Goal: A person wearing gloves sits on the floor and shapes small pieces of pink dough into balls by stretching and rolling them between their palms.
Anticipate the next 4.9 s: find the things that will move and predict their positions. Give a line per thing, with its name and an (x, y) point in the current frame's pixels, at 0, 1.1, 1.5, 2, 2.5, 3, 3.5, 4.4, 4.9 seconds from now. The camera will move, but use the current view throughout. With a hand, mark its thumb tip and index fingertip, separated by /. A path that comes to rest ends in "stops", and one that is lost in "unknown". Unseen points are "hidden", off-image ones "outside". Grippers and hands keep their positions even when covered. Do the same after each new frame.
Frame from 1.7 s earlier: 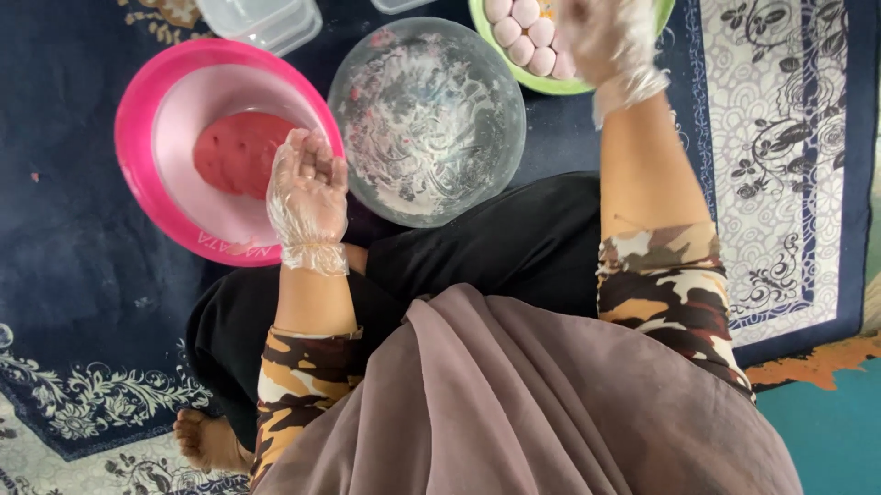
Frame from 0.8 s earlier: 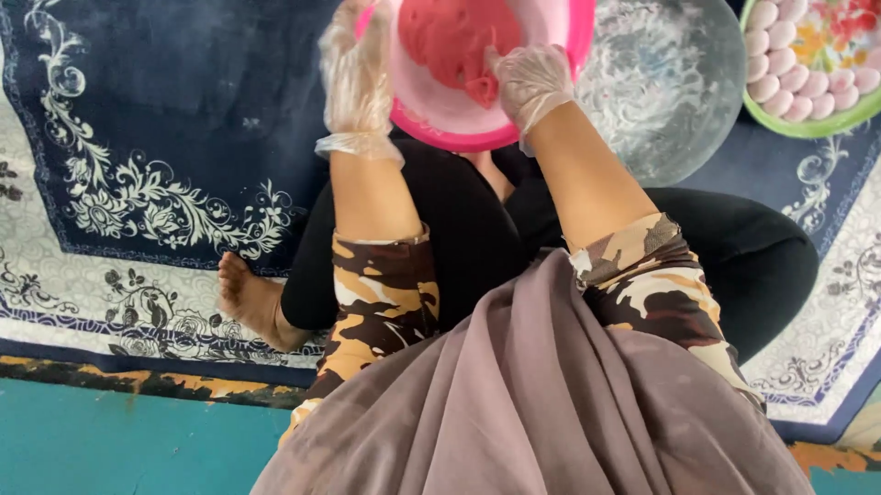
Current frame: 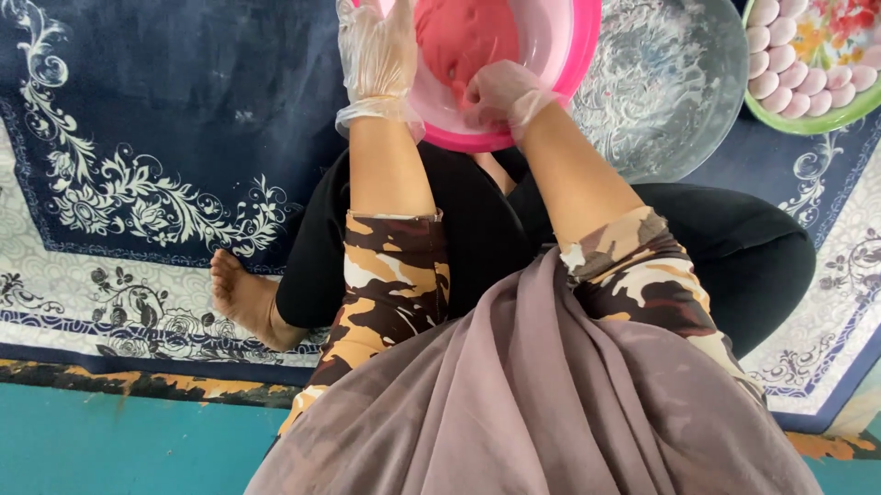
small piece of pink dough: (468, 96) (448, 38) (448, 42) (476, 58) (476, 57) (496, 68) (484, 58) (568, 65) (609, 122)
left hand: outside (457, 54)/(456, 38) (457, 46)/(462, 30) (502, 83)/(487, 49) (470, 59)/(485, 32) (507, 71)/(494, 68) (490, 73)/(486, 69) (549, 79)/(563, 56) (623, 132)/(610, 118)
right hand: (481, 114)/(493, 117) (512, 48)/(512, 35) (478, 86)/(485, 88) (486, 76)/(493, 71) (489, 90)/(484, 82) (478, 89)/(497, 81) (480, 77)/(496, 85) (554, 83)/(566, 46) (619, 128)/(618, 108)

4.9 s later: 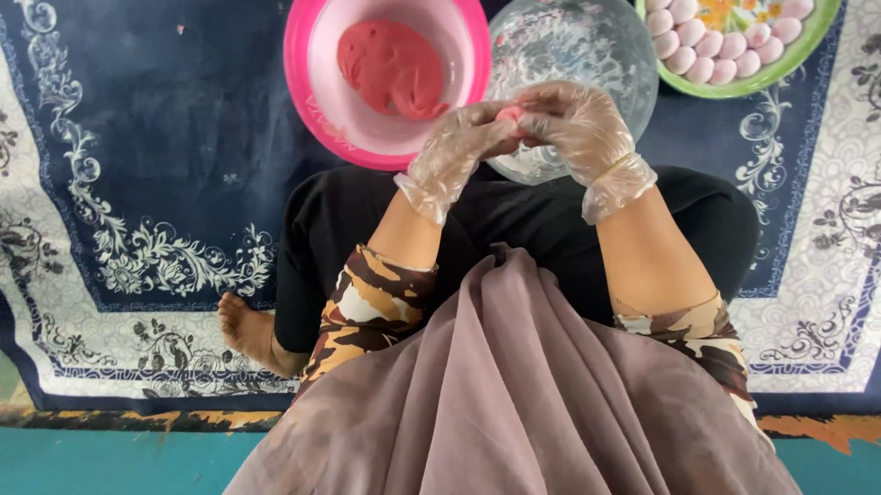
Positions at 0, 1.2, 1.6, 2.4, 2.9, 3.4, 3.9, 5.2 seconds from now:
small piece of pink dough: (511, 117) (516, 102) (515, 95) (508, 114) (512, 110) (511, 101) (519, 109) (501, 109)
left hand: (513, 126)/(518, 113) (477, 109)/(494, 117) (460, 88)/(493, 92) (513, 125)/(513, 95) (489, 107)/(490, 109) (454, 94)/(467, 92) (515, 122)/(518, 101) (497, 109)/(494, 103)
right hand: (522, 121)/(521, 102) (536, 100)/(550, 85) (549, 86)/(571, 79) (521, 116)/(509, 108) (524, 121)/(526, 95) (555, 88)/(560, 79) (554, 102)/(534, 78) (523, 102)/(525, 68)

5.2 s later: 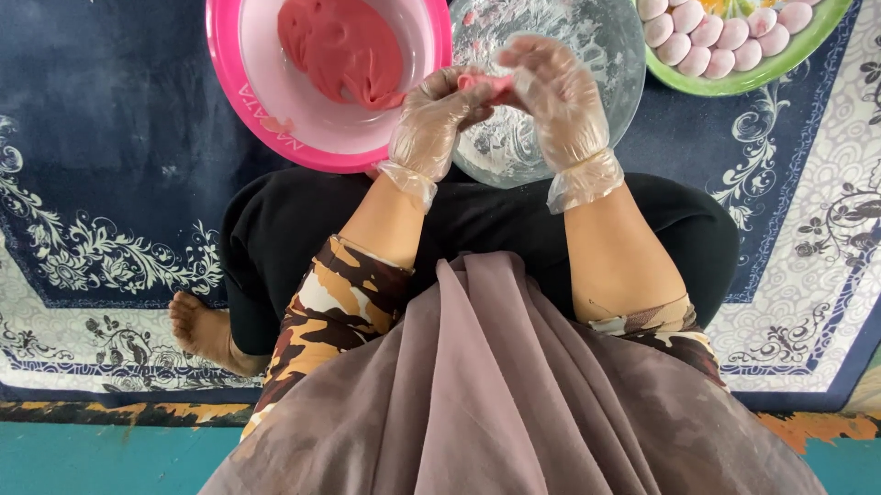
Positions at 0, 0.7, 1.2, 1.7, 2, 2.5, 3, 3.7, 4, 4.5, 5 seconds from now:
small piece of pink dough: (487, 88) (494, 93) (500, 88) (511, 60) (496, 90) (507, 77) (509, 66) (476, 85) (500, 87) (508, 71) (481, 88)
left hand: (483, 88)/(479, 81) (489, 94)/(496, 82) (482, 86)/(487, 78) (437, 64)/(454, 57) (497, 95)/(508, 87) (491, 89)/(492, 82) (442, 66)/(460, 67) (479, 97)/(484, 79) (488, 106)/(490, 93) (457, 74)/(464, 73) (486, 100)/(496, 75)
right hand: (511, 81)/(514, 42) (492, 105)/(485, 75) (517, 81)/(515, 66) (593, 40)/(595, 33) (505, 77)/(515, 38) (508, 88)/(512, 56) (574, 41)/(568, 28) (479, 115)/(479, 93) (500, 99)/(498, 65) (552, 60)/(557, 42) (489, 115)/(474, 52)

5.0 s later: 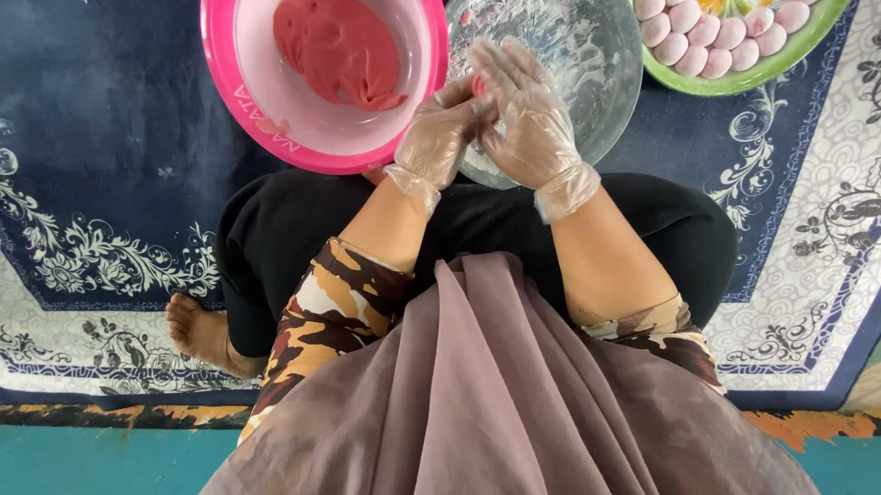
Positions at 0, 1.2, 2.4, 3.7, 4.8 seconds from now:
small piece of pink dough: (479, 87) (504, 56) (503, 68) (494, 98) (493, 99)
left hand: (484, 99)/(494, 74) (427, 58)/(450, 63) (466, 80)/(474, 74) (496, 116)/(504, 87) (464, 103)/(476, 101)
right hand: (488, 114)/(472, 50) (571, 45)/(582, 22) (546, 65)/(555, 41) (506, 104)/(504, 90) (518, 85)/(523, 66)

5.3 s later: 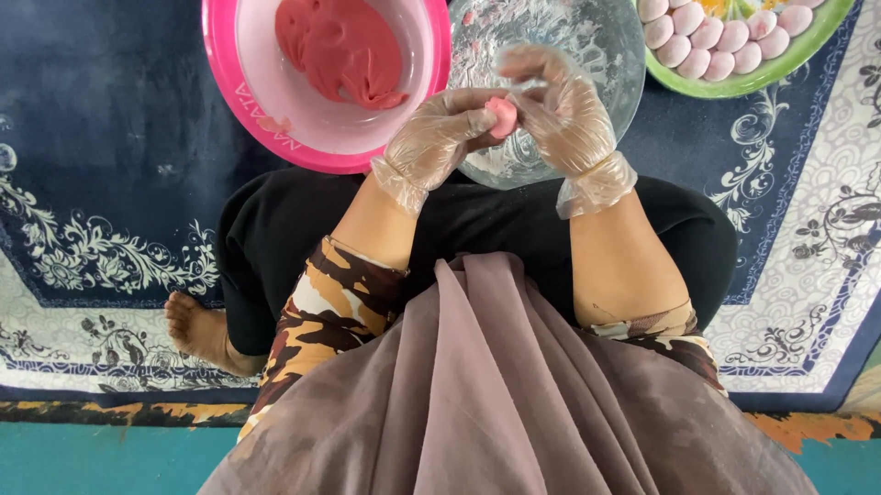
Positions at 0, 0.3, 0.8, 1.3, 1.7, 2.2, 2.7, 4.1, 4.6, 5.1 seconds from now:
small piece of pink dough: (501, 117) (495, 107) (500, 115) (503, 96) (498, 89) (499, 96) (520, 100) (501, 103) (504, 102) (518, 87)
left hand: (492, 117)/(509, 98) (476, 101)/(490, 94) (494, 105)/(504, 101) (485, 98)/(492, 88) (478, 94)/(471, 70) (492, 96)/(488, 97) (479, 94)/(497, 95) (476, 96)/(481, 94) (477, 87)/(484, 98) (468, 73)/(487, 54)
right hand: (495, 105)/(507, 76) (491, 142)/(487, 80) (490, 113)/(484, 89) (487, 117)/(496, 70) (486, 135)/(495, 53) (496, 118)/(486, 72) (487, 119)/(505, 83) (495, 117)/(482, 71) (496, 113)/(490, 82) (502, 80)/(507, 63)

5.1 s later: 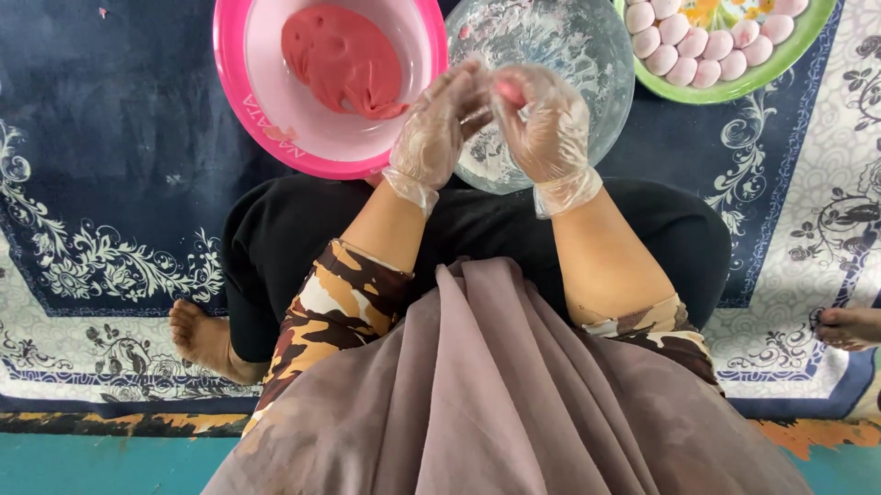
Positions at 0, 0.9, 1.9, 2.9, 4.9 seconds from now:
left hand: (464, 81)/(482, 63) (465, 144)/(508, 72) (461, 181)/(448, 78) (415, 57)/(492, 42) (516, 103)/(542, 79)
right hand: (496, 87)/(500, 70) (418, 172)/(412, 90) (417, 171)/(411, 96) (417, 194)/(398, 123) (421, 183)/(415, 109)

